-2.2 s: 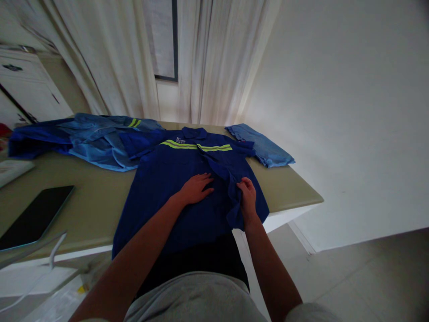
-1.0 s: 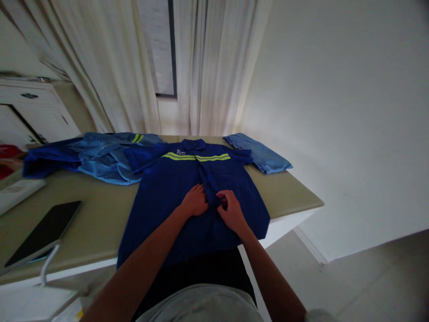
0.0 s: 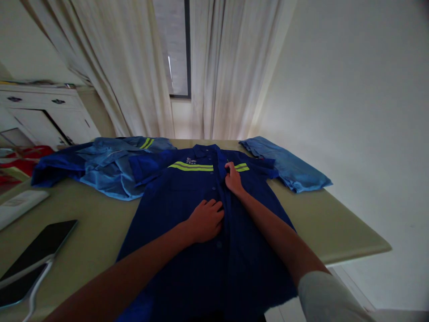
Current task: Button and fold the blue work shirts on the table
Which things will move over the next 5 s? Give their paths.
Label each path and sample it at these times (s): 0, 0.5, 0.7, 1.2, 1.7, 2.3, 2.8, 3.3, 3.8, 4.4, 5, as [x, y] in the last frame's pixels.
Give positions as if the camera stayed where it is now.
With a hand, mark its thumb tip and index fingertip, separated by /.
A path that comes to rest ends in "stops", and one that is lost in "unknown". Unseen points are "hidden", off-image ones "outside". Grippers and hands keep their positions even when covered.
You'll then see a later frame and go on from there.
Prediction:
dark blue work shirt with yellow stripes: [208, 213] [210, 205] [211, 206] [210, 204] [209, 201] stops
left hand: [223, 220]/[224, 217] [212, 173]/[212, 174] [212, 173]/[212, 173] [212, 174]/[211, 174] [210, 175]/[211, 174] [210, 174]/[211, 173] stops
right hand: [228, 174]/[224, 168] [219, 171]/[221, 173] [216, 176]/[220, 174] [216, 171]/[216, 172] [216, 171]/[219, 175] [216, 171]/[216, 172] [213, 174]/[215, 173] stops

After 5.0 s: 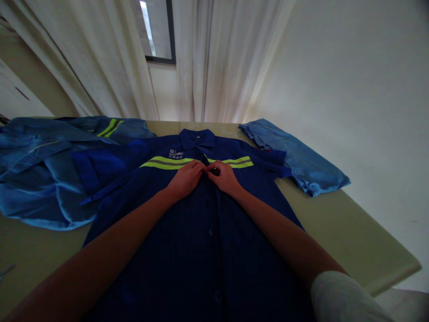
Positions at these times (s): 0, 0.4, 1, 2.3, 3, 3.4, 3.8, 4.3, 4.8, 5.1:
left hand: [201, 172]/[207, 172] [203, 172]/[202, 173] [201, 175]/[203, 174] [202, 175]/[202, 174] [203, 174]/[204, 173] [207, 178]/[203, 179] [209, 199]/[209, 198] [209, 198]/[207, 201] [204, 200]/[209, 200] [205, 203]/[213, 196]
right hand: [207, 173]/[205, 171] [206, 174]/[205, 174] [207, 175]/[205, 173] [207, 173]/[205, 173] [213, 173]/[208, 169] [214, 199]/[215, 196] [220, 188]/[217, 192] [214, 194]/[213, 197] [214, 199]/[212, 200] [214, 199]/[212, 200]

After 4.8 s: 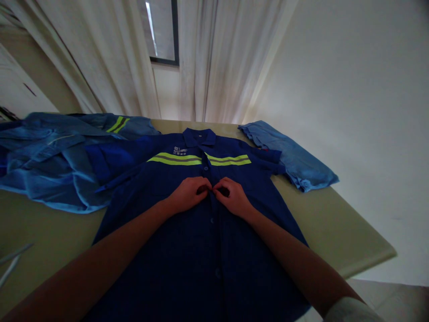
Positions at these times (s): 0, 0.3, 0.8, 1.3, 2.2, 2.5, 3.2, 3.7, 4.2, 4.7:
dark blue work shirt with yellow stripes: [204, 209] [204, 210] [203, 209] [203, 211] [202, 211] [203, 211] [203, 211] [203, 211] [199, 196] [203, 199]
left hand: [206, 192]/[210, 192] [206, 194]/[214, 189] [206, 194]/[209, 195] [209, 192]/[207, 193] [209, 192]/[208, 190] [209, 193]/[209, 190] [210, 196]/[209, 189] [204, 185]/[210, 181] [203, 163]/[206, 157] [207, 175]/[209, 173]
right hand: [215, 192]/[213, 192] [214, 191]/[213, 192] [213, 192]/[212, 192] [213, 191]/[212, 191] [218, 189]/[213, 189] [216, 189]/[213, 189] [213, 195]/[210, 190] [213, 186]/[212, 189] [211, 166]/[207, 164] [209, 199]/[215, 193]

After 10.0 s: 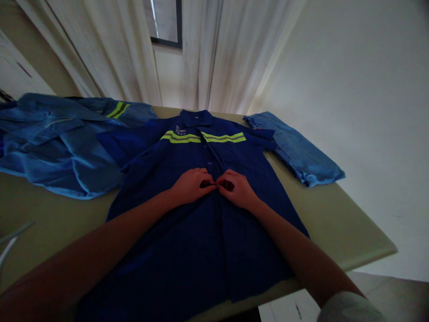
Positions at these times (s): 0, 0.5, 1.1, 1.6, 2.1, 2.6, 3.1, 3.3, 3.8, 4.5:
dark blue work shirt with yellow stripes: [204, 194] [205, 194] [204, 194] [203, 193] [204, 194] [204, 193] [203, 192] [204, 194] [205, 195] [205, 204]
left hand: [216, 187]/[213, 187] [214, 187]/[213, 187] [209, 188]/[212, 186] [212, 183]/[211, 184] [214, 181]/[215, 182] [212, 185]/[215, 182] [215, 187]/[211, 185] [215, 185]/[213, 183] [215, 190]/[220, 177] [215, 225]/[219, 221]
right hand: [218, 187]/[217, 186] [221, 187]/[218, 185] [219, 187]/[217, 184] [220, 184]/[218, 183] [219, 184]/[219, 183] [218, 185]/[219, 184] [218, 181]/[218, 182] [219, 186]/[221, 182] [220, 216]/[221, 206] [225, 223]/[224, 217]

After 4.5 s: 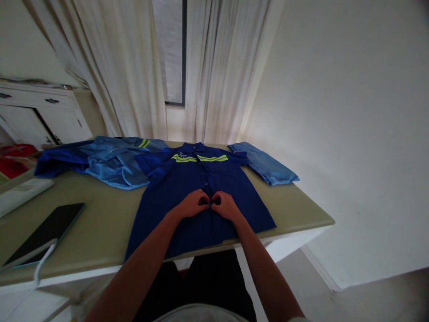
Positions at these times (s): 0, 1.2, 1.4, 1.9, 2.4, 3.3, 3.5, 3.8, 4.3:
right hand: [212, 206]/[212, 201] [214, 200]/[213, 201] [216, 197]/[213, 198] [216, 195]/[215, 196] [215, 199]/[215, 198] [217, 197]/[218, 201] [216, 205]/[215, 205] [215, 201]/[212, 202] [214, 200]/[213, 202]

